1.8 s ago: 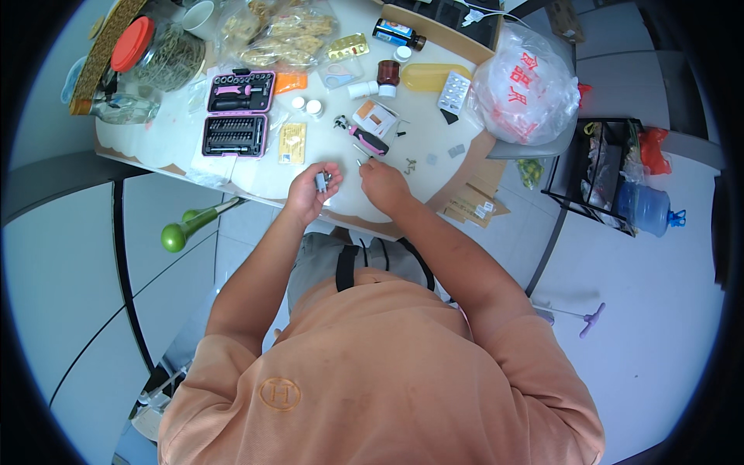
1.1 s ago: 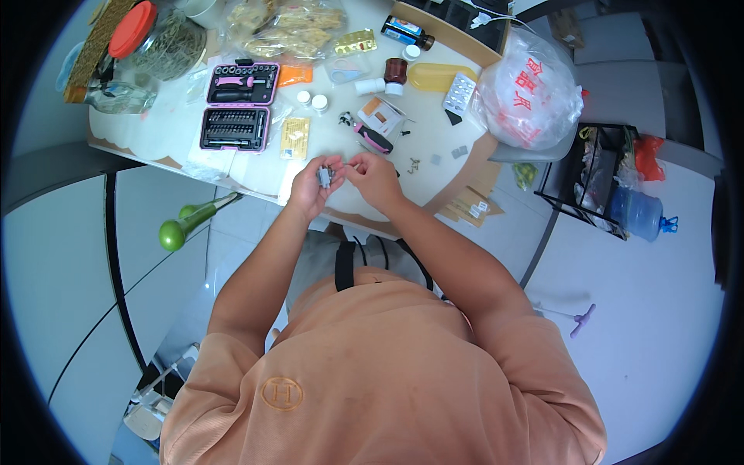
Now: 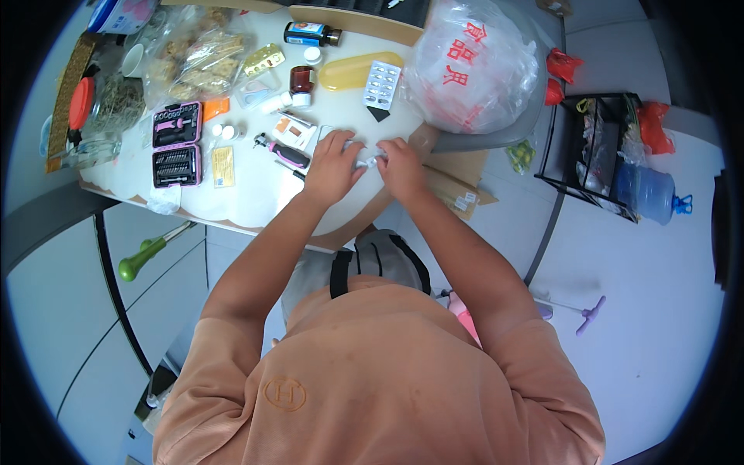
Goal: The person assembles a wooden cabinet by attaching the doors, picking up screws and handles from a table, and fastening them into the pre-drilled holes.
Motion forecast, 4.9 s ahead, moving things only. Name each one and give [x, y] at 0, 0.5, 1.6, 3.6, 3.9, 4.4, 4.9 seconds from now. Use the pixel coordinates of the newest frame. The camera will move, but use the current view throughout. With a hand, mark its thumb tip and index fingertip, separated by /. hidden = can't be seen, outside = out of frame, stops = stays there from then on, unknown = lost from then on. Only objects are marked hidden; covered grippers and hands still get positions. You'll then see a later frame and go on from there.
pink and black ratchet wrench: [285, 152] [285, 152] [280, 147] [385, 104] [333, 161] [236, 220] [134, 221]
small black cover piece: [378, 114] [368, 112] [347, 131] stops
left hand: [360, 166]/[362, 148] [334, 176]/[331, 172] [251, 180]/[247, 173] [248, 150]/[264, 164] [266, 172]/[283, 188] [220, 224]/[223, 228] [126, 214]/[120, 208]
right hand: [380, 159]/[382, 145] [376, 137]/[377, 121] [296, 155]/[302, 144] [361, 102]/[370, 78] [312, 159]/[303, 140] [221, 214]/[221, 207] [134, 199]/[137, 193]

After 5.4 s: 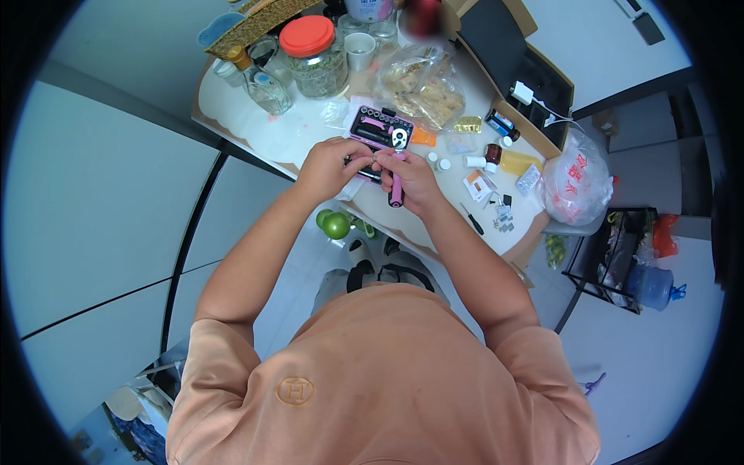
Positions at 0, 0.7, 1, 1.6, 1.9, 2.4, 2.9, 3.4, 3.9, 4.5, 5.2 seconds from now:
pink and black ratchet wrench: [398, 172] [421, 176] [421, 172] [417, 173] [415, 172] [387, 153] [384, 179] [390, 157] [388, 128] [383, 136] [377, 135]
left hand: [367, 163]/[366, 155] [353, 161]/[347, 160] [355, 161]/[349, 160] [357, 158]/[355, 147] [357, 158]/[357, 142] [375, 148]/[380, 137] [367, 174]/[375, 161] [387, 176]/[392, 160] [368, 144]/[379, 127] [366, 147]/[374, 136] [352, 136]/[345, 131]
right hand: [383, 157]/[379, 156] [407, 172]/[406, 175] [407, 170]/[406, 173] [404, 173]/[404, 176] [403, 171]/[402, 173] [378, 172]/[379, 158] [377, 189]/[375, 181] [382, 154]/[386, 147] [404, 146]/[404, 135] [411, 145]/[412, 143] [411, 160]/[401, 153]

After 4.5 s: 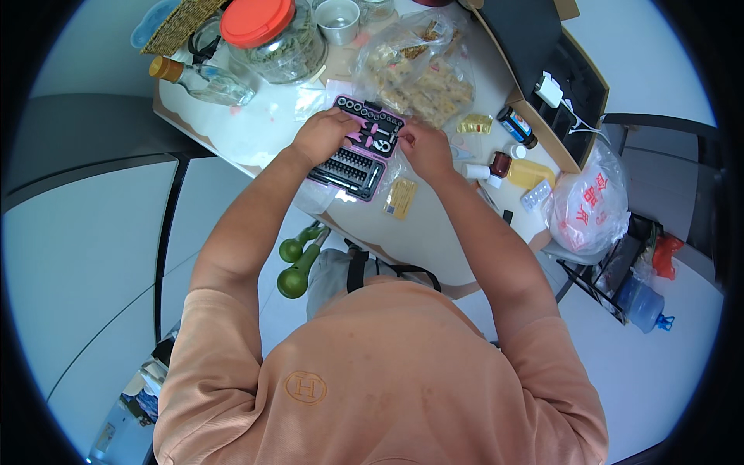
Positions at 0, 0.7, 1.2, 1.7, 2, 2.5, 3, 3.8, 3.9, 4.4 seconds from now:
pink and black tool case: [358, 150] [358, 150] [358, 150] [353, 156] [355, 161] [358, 163] [361, 169] [364, 165] [363, 162] [364, 149]
left hand: [346, 143]/[356, 129] [331, 126]/[324, 118] [315, 147]/[310, 156] [314, 163]/[312, 169] [318, 179]/[312, 184] [323, 182]/[316, 186] [325, 192]/[319, 195] [317, 135]/[324, 142] [325, 134]/[330, 137] [339, 134]/[331, 121]
right hand: [402, 142]/[403, 139] [400, 161]/[389, 149] [388, 194]/[388, 172] [377, 213]/[386, 180] [386, 211]/[389, 190] [386, 212]/[391, 190] [388, 213]/[389, 202] [394, 175]/[402, 155] [396, 163]/[403, 147] [398, 149]/[403, 145]

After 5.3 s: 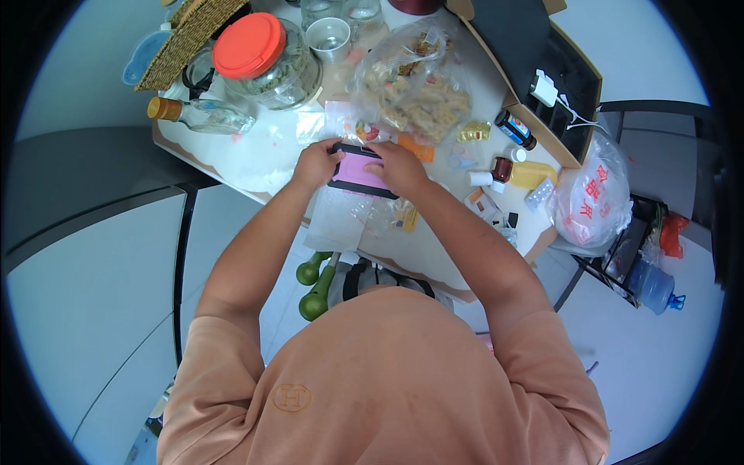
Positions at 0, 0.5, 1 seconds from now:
pink and black tool case: [363, 171] [355, 156] [452, 194]
left hand: [343, 155]/[339, 142] [320, 153]/[308, 140] [462, 228]/[438, 187]
right hand: [367, 178]/[369, 145] [365, 191]/[382, 130] [412, 232]/[465, 194]

